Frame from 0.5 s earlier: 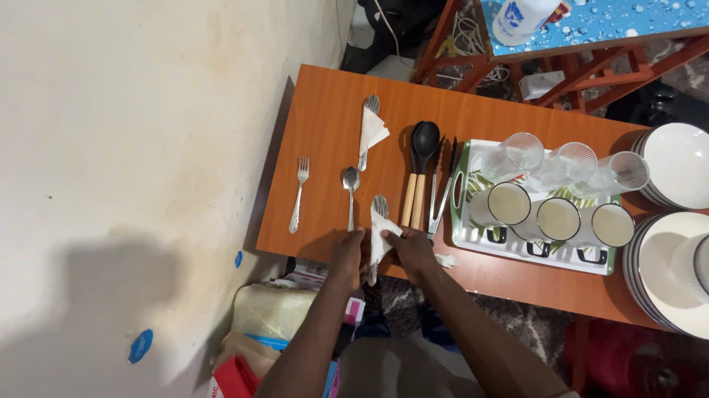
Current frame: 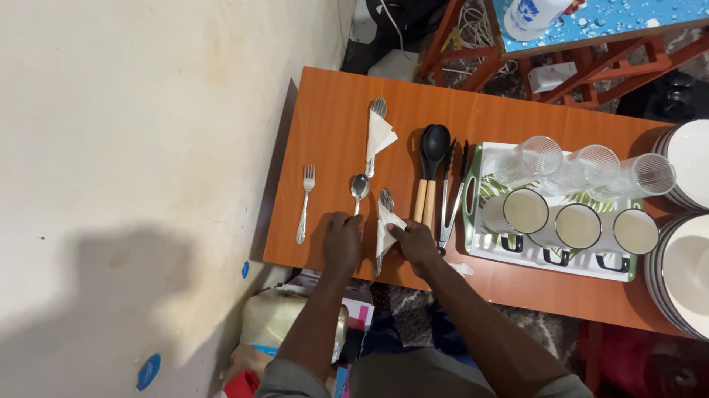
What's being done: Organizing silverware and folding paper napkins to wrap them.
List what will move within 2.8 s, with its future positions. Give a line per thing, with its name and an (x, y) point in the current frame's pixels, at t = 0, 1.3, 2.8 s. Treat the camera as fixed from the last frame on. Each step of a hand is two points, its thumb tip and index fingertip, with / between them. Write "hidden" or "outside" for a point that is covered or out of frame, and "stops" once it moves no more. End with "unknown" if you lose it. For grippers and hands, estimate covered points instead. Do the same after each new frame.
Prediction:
napkin-wrapped cutlery bundle: (384, 229) (373, 211) (372, 214)
metal spoon: (358, 203) (336, 208) (330, 205)
left hand: (362, 232)/(362, 217) (369, 231)/(373, 222) (302, 218)/(305, 213)
right hand: (390, 225)/(389, 229) (390, 244)/(380, 213) (330, 242)/(323, 217)

